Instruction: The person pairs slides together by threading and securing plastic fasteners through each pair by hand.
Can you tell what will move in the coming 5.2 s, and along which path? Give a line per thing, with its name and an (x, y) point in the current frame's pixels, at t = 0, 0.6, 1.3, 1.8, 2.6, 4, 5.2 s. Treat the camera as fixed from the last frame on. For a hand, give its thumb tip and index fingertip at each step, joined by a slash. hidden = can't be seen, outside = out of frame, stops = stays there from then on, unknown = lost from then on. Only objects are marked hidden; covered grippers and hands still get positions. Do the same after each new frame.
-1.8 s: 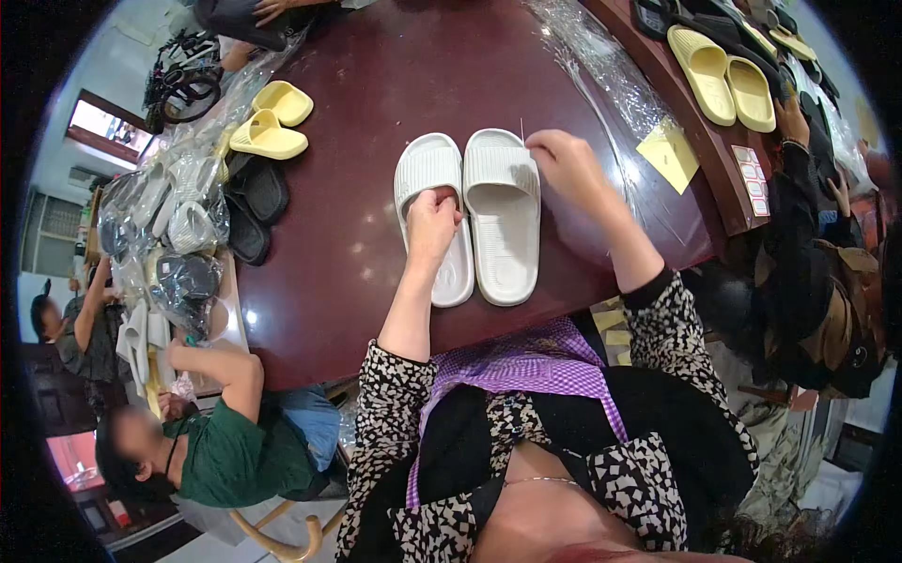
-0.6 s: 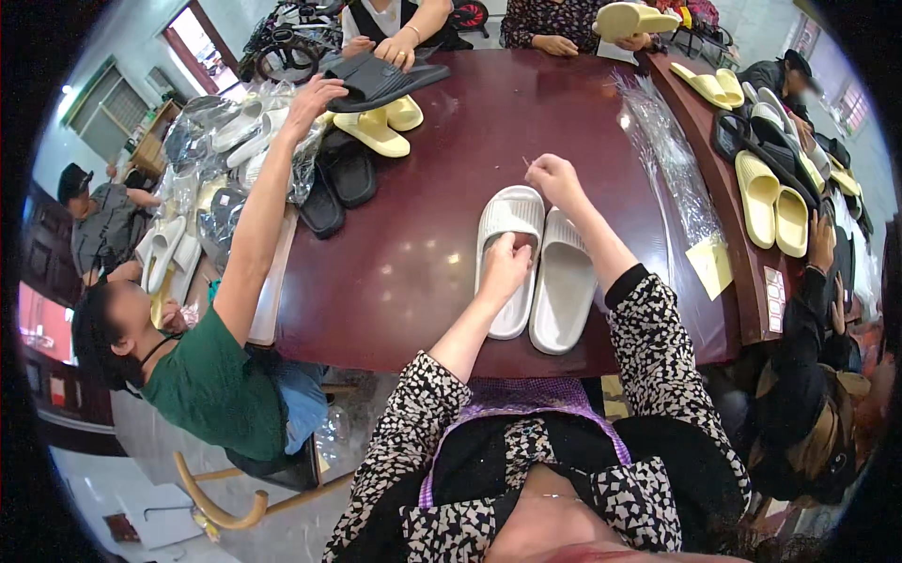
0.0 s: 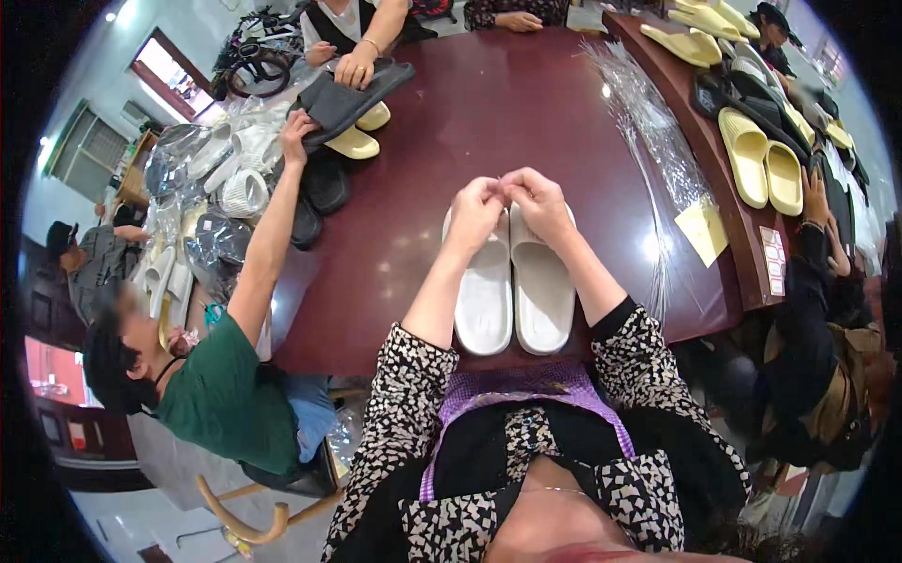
pair of white slides: (513, 270) (513, 270) (513, 270) (513, 270) (513, 270) (504, 289) (615, 233)
left hand: (500, 194)/(505, 191) (490, 187)/(494, 189) (490, 193)/(497, 196) (491, 196)/(494, 199) (475, 201)/(472, 192) (455, 219)/(447, 209) (426, 234)/(424, 224)
right hand: (508, 185)/(506, 185) (508, 195)/(506, 189) (511, 192)/(507, 190) (506, 198)/(506, 195) (524, 185)/(520, 179) (532, 227)/(553, 222) (666, 226)/(662, 212)

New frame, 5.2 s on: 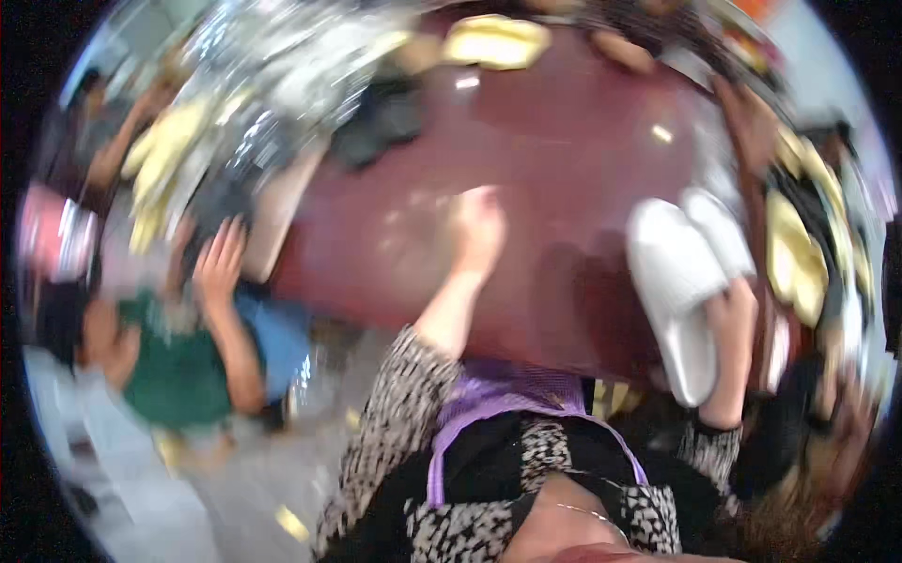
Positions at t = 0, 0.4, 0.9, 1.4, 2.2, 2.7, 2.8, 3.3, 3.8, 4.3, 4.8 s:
pair of white slides: (688, 279) (718, 304) (824, 269) (806, 249) stops
bundle of plastic fasteners: (704, 268) (704, 268) (704, 268) (704, 268) (669, 272) (639, 248) (643, 250) (637, 246) (636, 246) (636, 233) (631, 223)
left hand: (491, 204)/(492, 194) (477, 206)/(475, 195) (481, 199)/(479, 187) (479, 205)/(480, 192) (578, 255)/(581, 245) (607, 274)/(620, 262) (612, 272)/(625, 260) (614, 288)/(620, 268) (617, 284)/(620, 267) (638, 242)/(633, 226) (627, 223)/(621, 221)
right hand: (716, 288)/(716, 274) (715, 290)/(718, 290) (835, 248)/(839, 250) (706, 288)/(710, 284) (661, 298)/(666, 290) (673, 263)/(680, 259) (673, 250)/(678, 246) (659, 324)/(672, 302) (657, 387)/(663, 363) (692, 265)/(695, 256) (669, 214)/(673, 209)

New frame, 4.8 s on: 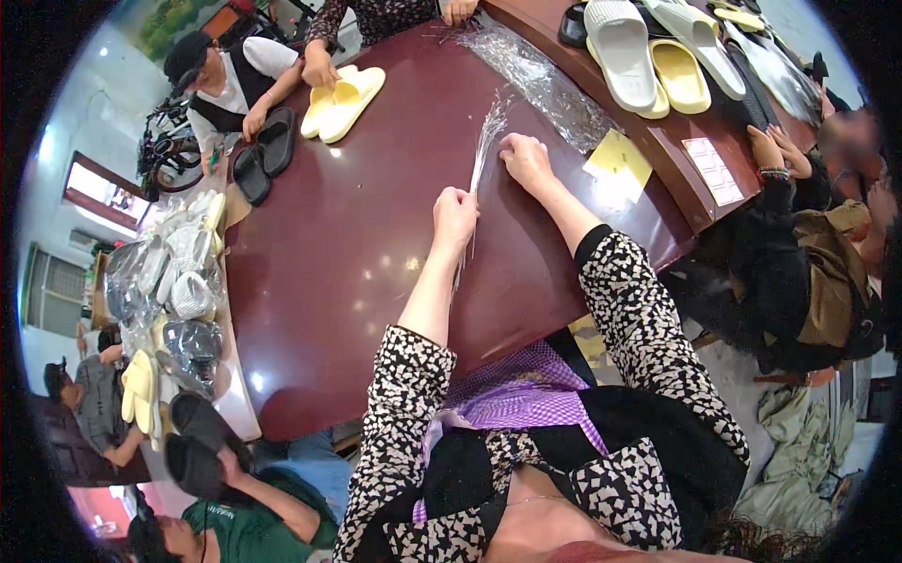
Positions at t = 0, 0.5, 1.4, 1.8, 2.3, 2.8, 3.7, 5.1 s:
bundle of plastic fasteners: (474, 190) (485, 229) (497, 219) stops
thin plastic fastener: hidden hidden hidden (562, 239) (434, 273) (401, 308) (412, 306) (419, 272)
left hand: (469, 194)/(465, 196) (484, 189)/(487, 195) (570, 177)/(565, 165) (547, 255)/(555, 252) (410, 305)/(408, 304) (374, 344)/(371, 344) (408, 317)/(405, 316) (272, 388)/(268, 385)
right hand: (505, 150)/(507, 142) (499, 193)/(504, 199) (676, 186)/(661, 175) (616, 165)/(582, 163) (468, 182)/(449, 184) (435, 222)/(424, 225) (427, 299)/(418, 296) (426, 274)/(425, 272)

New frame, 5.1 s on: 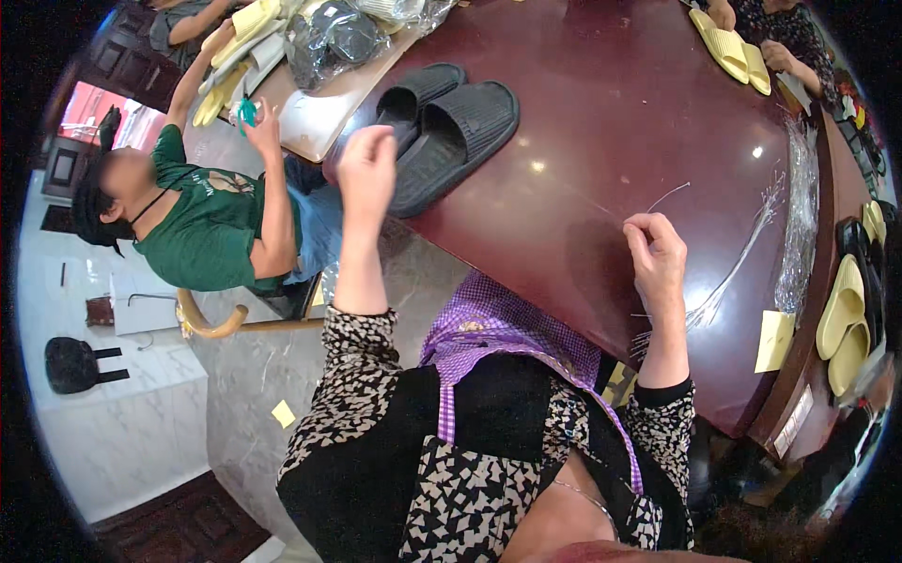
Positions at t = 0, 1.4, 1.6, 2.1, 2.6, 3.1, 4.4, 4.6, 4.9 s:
pair of black slides: (440, 135) (594, 184) (607, 186) stops
thin plastic fastener: (631, 218) (725, 191) (721, 219) (661, 269) (591, 318) (582, 332) (606, 280) (620, 244) (639, 241)
left hand: (390, 141)/(388, 133) (590, 170)/(577, 160) (582, 174)/(586, 165) (602, 268)/(610, 253) (576, 320)/(582, 313) (564, 335)/(571, 330) (586, 282)/(589, 277) (603, 250)/(606, 245) (626, 260)/(627, 255)
right hand: (634, 226)/(635, 224) (719, 218)/(715, 213) (737, 224)/(734, 219) (693, 296)/(688, 285) (618, 312)/(610, 316) (602, 313)/(598, 323) (621, 274)/(618, 284) (632, 247)/(630, 259) (646, 233)/(646, 245)

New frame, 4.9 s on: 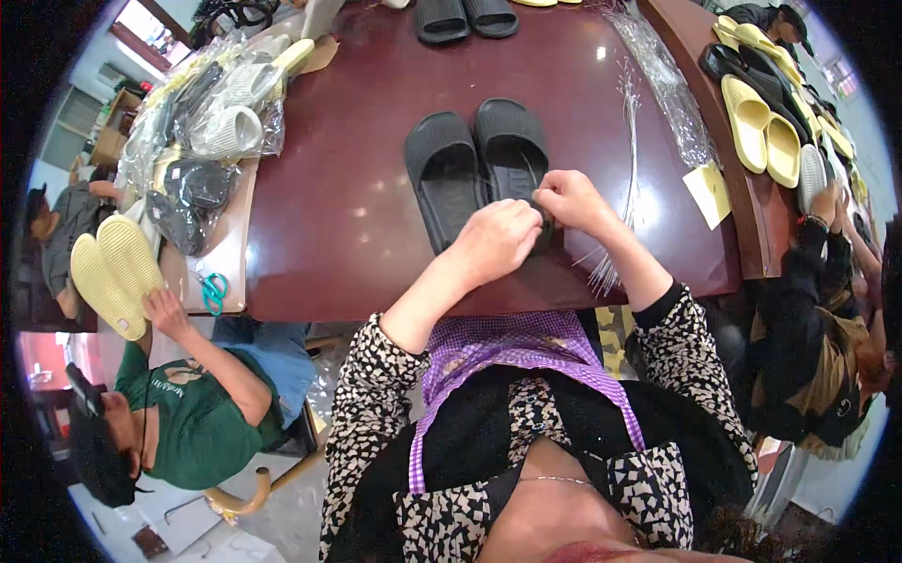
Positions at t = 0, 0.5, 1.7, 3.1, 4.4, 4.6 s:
thin plastic fastener: (536, 205) (525, 191) (517, 128) (435, 122) (426, 139) (427, 140)
left hand: (534, 229)/(531, 225) (520, 210)/(517, 206) (478, 172)/(476, 169) (418, 142)/(419, 137) (410, 137)/(414, 138) (411, 137)/(416, 138)
right hand: (538, 195)/(544, 203) (534, 188)/(540, 196) (513, 94)/(520, 96) (439, 124)/(436, 122) (435, 140)/(433, 139) (433, 139)/(432, 138)

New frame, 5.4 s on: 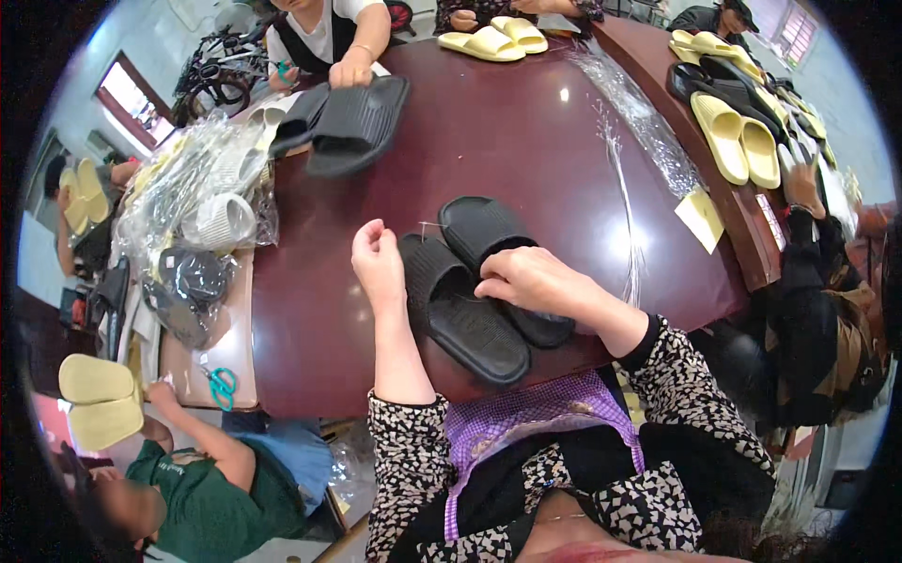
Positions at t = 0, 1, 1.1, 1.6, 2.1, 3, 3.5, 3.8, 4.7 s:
pair of black slides: (482, 289) (512, 259) (535, 251) (721, 121) (697, 144) (697, 144) (698, 134) (711, 132) (752, 114)
thin plastic fastener: (427, 228) (462, 191) (466, 187) hidden hidden hidden hidden hidden hidden
left hand: (382, 228)/(380, 221) (402, 225)/(401, 219) (401, 230)/(398, 222) (400, 232)/(401, 227) (407, 227)/(407, 222) (407, 234)/(407, 228) unknown
right hand: (485, 290)/(493, 278) (527, 243)/(530, 227) (548, 235)/(548, 220) (740, 113)/(747, 109) (745, 157)/(755, 144) (660, 154)/(668, 143) (682, 139)/(691, 124) (718, 103)/(728, 97) (773, 117)/(778, 107)

